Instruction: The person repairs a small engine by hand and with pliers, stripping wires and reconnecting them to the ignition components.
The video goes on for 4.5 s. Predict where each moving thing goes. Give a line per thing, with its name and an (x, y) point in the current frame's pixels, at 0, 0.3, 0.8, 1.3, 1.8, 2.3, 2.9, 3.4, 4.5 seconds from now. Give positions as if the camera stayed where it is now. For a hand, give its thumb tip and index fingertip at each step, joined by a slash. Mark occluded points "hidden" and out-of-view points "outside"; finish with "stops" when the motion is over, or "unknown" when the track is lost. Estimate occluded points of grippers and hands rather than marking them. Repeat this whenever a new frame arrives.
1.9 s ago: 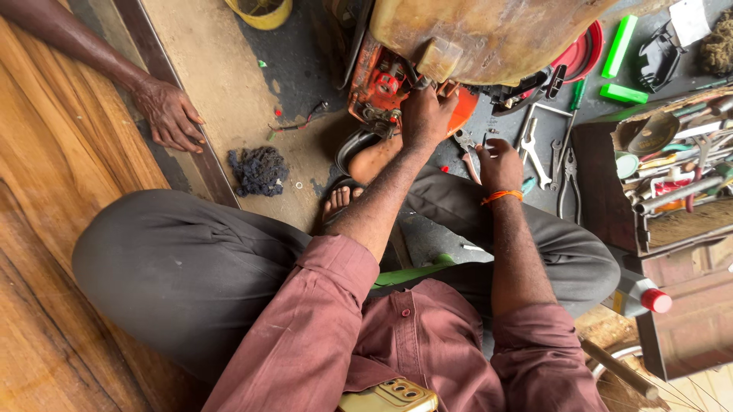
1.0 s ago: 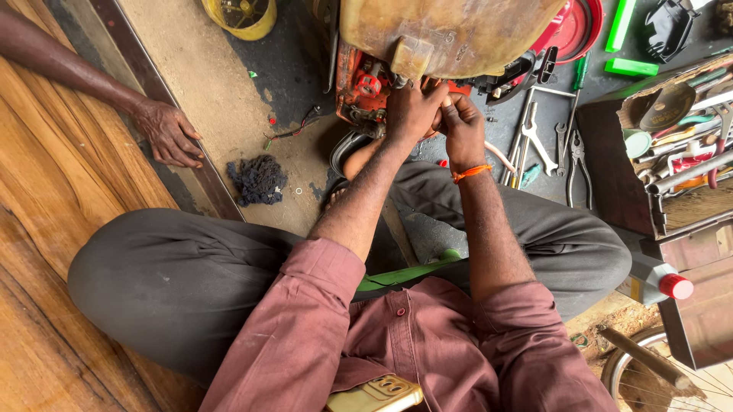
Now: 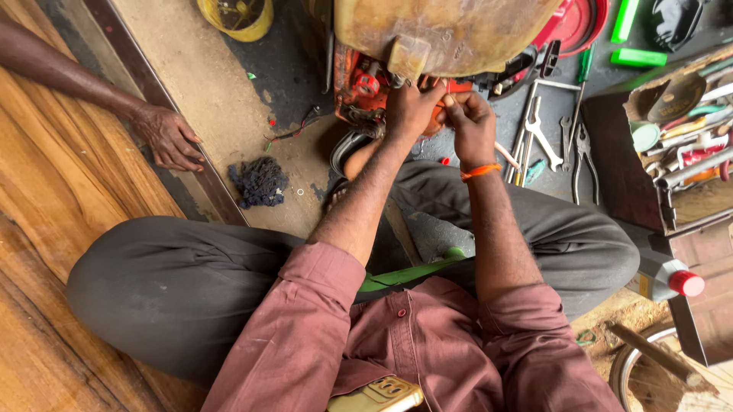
left hand: (447, 82)/(430, 73) (449, 82)/(434, 74) (446, 83)/(429, 77) (448, 82)/(432, 77) (446, 75)/(433, 72) (444, 85)/(424, 70) (445, 79)/(422, 70) (435, 88)/(423, 80) (288, 130)/(281, 134)
right hand: (449, 99)/(446, 102) (444, 97)/(447, 98) (444, 95)/(449, 99) (449, 97)/(440, 101) (446, 107)/(436, 118) (479, 128)/(473, 130) (508, 127)/(506, 130) (511, 151)/(519, 151) (435, 203)/(442, 182)

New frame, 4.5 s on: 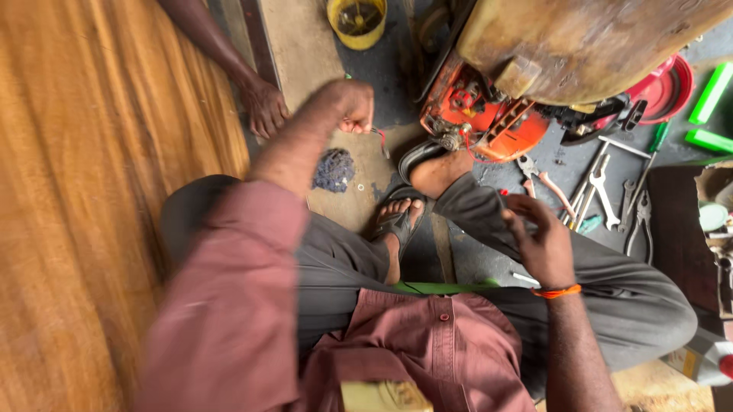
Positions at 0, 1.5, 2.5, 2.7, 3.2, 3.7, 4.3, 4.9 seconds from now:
pink-handled pliers: (536, 179) (536, 179) (536, 179) (536, 179) (536, 179) (535, 177) (547, 180) (514, 246)
short red and black wire piece: (379, 136) (439, 209) (449, 188) (443, 198) (444, 212) (440, 165) (447, 145) (453, 143)
left hand: (370, 126)/(363, 128) (419, 202)/(415, 201) (416, 155)/(414, 143) (423, 151)/(452, 115) (439, 203)/(435, 207) (426, 153)/(427, 159) (427, 140)/(429, 141) (444, 137)/(443, 128)
right hand: (502, 213)/(512, 196) (469, 216)/(467, 214) (472, 232)/(460, 220) (470, 228)/(457, 214) (456, 223)/(444, 213) (518, 196)/(524, 180) (545, 183)/(562, 197) (537, 259)/(515, 236)

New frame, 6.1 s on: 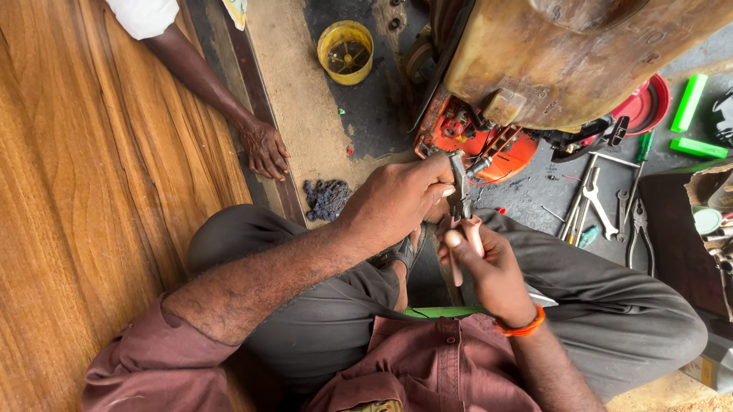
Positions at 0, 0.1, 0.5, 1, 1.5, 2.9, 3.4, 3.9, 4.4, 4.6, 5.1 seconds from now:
pink-handled pliers: (462, 212) (466, 212) (465, 221) (447, 240) (434, 237) (466, 214) (465, 224) (500, 219) (511, 221) (486, 248) (492, 218)
short red and black wire piece: (460, 174) (465, 176) (445, 199) (432, 206) (387, 248) (432, 202) (428, 206) (458, 215) (450, 205) (451, 203) (456, 193)
left hand: (451, 189)/(442, 181) (450, 193)/(439, 187) (453, 227)/(462, 155) (443, 217)/(434, 215) (415, 179)/(426, 193) (437, 185)/(434, 189) (436, 175)/(446, 179) (451, 217)/(449, 224) (447, 208)/(445, 210) (446, 206)/(441, 204) (451, 194)/(443, 192)
right hand: (452, 239)/(442, 241) (446, 242)/(448, 239) (453, 239)/(467, 223) (435, 254)/(445, 228) (440, 241)/(460, 232) (440, 219)/(440, 210) (443, 227)/(442, 215) (468, 215)/(465, 208) (508, 210)/(495, 214) (497, 232)/(473, 233) (474, 234)/(472, 222)

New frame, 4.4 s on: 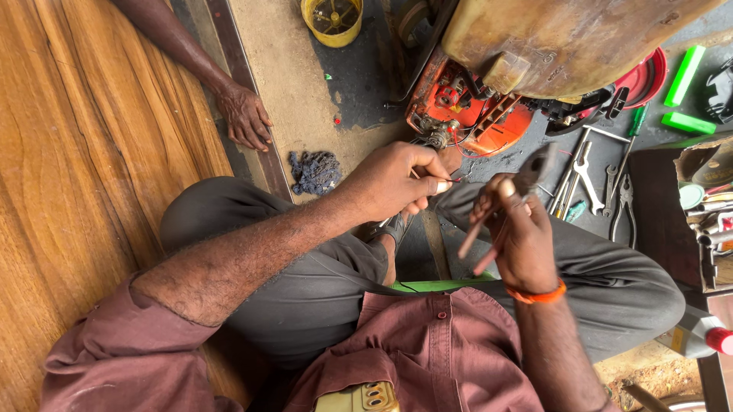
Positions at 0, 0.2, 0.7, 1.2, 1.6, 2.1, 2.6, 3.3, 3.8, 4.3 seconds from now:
pink-handled pliers: (512, 200) (482, 228) (489, 196) (504, 159) (512, 161) (483, 193) (482, 191) (482, 199) (481, 211) (490, 348)
short red and black wire piece: (448, 182) (449, 180) (455, 168) (464, 175) (464, 202) (458, 193) (461, 192) (455, 211) (449, 230) (438, 336)
left hand: (444, 185)/(442, 187) (444, 183)/(439, 181) (450, 170)/(441, 167) (454, 182)/(457, 175) (465, 188)/(441, 190) (453, 168)/(448, 166) (464, 177)/(454, 174) (467, 190)/(466, 194) (456, 206)/(451, 206) (458, 332)/(438, 353)
right hand: (509, 188)/(494, 192) (493, 212)/(468, 212) (470, 213)/(469, 201) (479, 183)/(469, 180) (485, 189)/(479, 186) (469, 219)/(457, 206) (457, 213)/(458, 208) (455, 207)/(464, 191) (464, 227)/(490, 203) (489, 369)/(482, 340)

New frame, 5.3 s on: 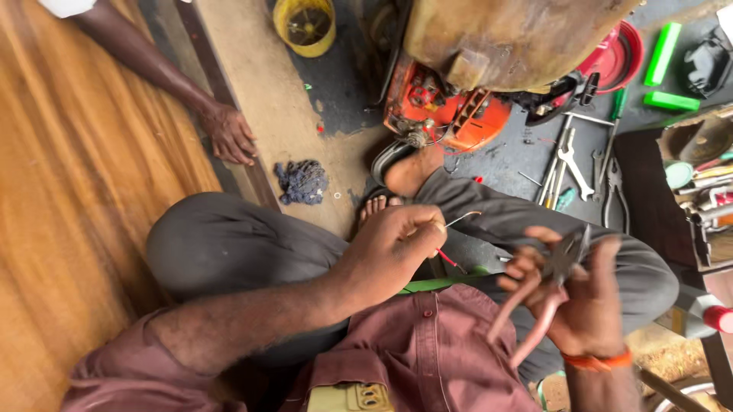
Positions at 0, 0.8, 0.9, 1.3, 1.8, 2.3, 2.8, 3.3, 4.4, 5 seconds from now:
pink-handled pliers: (550, 280) (477, 227) (471, 222) (455, 217) (458, 217) (456, 219) (454, 216) (457, 220) (467, 245) (465, 241)
short red and black wire piece: (448, 240) (418, 184) (423, 185) (430, 196) (429, 201) (431, 204) (425, 206) (427, 206) hidden (429, 197)
left hand: (441, 233)/(425, 253) (422, 197)/(419, 201) (425, 200)/(414, 212) (430, 212)/(423, 216) (434, 213)/(432, 218) (429, 213)/(423, 213) (427, 213)/(418, 219) (431, 214)/(423, 216) (417, 199)/(411, 195) (428, 209)/(416, 207)
right hand: (575, 242)/(526, 250) (471, 239)/(460, 223) (458, 243)/(446, 219) (436, 245)/(450, 242) (436, 238)/(451, 243) (438, 237)/(428, 232) (437, 237)/(434, 233) (432, 240)/(437, 242) (444, 276)/(449, 287) (451, 270)/(442, 240)

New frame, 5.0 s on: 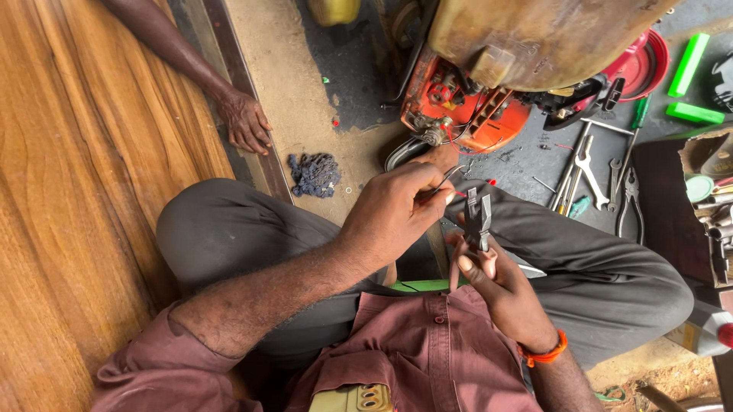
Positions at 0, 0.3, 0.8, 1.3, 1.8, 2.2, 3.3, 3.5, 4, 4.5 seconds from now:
pink-handled pliers: (479, 233) (468, 230) (471, 211) (467, 212) (471, 220) (480, 237) (524, 353) (478, 391) (630, 319) hidden
short red and black wire piece: (450, 183) (440, 181) (448, 191) (443, 190) (447, 203) (462, 231) (475, 295) (466, 269) (443, 202) (434, 180)
left hand: (448, 195)/(436, 193) (439, 190)/(441, 163) (449, 200)/(440, 194) (447, 200)/(435, 196) (451, 218)/(441, 217) (456, 230)/(443, 247) (476, 271)/(465, 304) (478, 370)/(463, 376) (438, 143)/(427, 184) (431, 129)/(423, 169)
right hand: (462, 261)/(455, 231) (445, 256)/(440, 228) (448, 233)/(446, 216) (442, 233)/(452, 203) (449, 228)/(458, 204) (469, 248)/(484, 217) (497, 354)/(503, 343) (494, 410)/(479, 392) (601, 250)/(587, 253) (557, 158)/(572, 158)

